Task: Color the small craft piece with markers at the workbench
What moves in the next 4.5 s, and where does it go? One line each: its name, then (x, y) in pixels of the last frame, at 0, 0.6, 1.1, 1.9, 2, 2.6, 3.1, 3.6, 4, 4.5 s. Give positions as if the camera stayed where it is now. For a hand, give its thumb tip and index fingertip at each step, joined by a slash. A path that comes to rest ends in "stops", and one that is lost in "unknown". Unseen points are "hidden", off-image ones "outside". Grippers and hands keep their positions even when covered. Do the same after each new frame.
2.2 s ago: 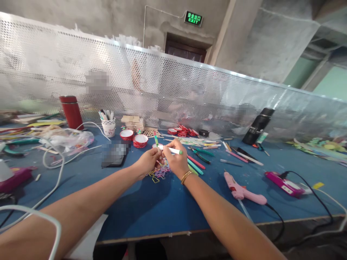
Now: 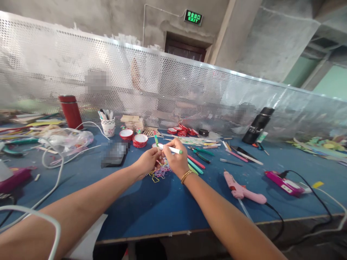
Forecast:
right hand: (166, 146)/(167, 149) (165, 146)/(167, 149) (167, 145)/(168, 148) (166, 146)/(168, 149) (166, 146)/(168, 149) (170, 141)/(169, 142) (169, 141)/(167, 143) (171, 141)/(170, 141) (169, 141)/(171, 147) (168, 141)/(171, 147)

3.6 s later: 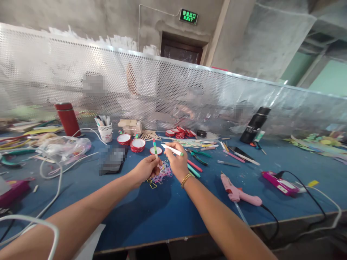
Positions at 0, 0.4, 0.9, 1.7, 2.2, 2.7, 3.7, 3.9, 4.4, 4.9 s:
right hand: (167, 147)/(167, 147) (166, 148)/(168, 154) stops

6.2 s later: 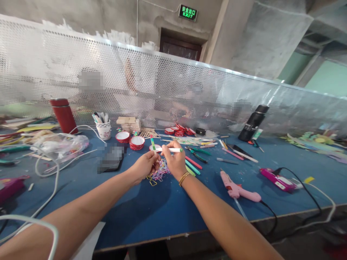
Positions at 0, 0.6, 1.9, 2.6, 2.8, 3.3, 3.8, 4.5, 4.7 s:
right hand: (163, 146)/(166, 151) (163, 146)/(166, 151) (164, 145)/(166, 151) (164, 146)/(166, 151) (165, 145)/(167, 150) (165, 145)/(166, 150) (165, 145)/(166, 150) (168, 143)/(167, 144) (169, 144)/(169, 145)

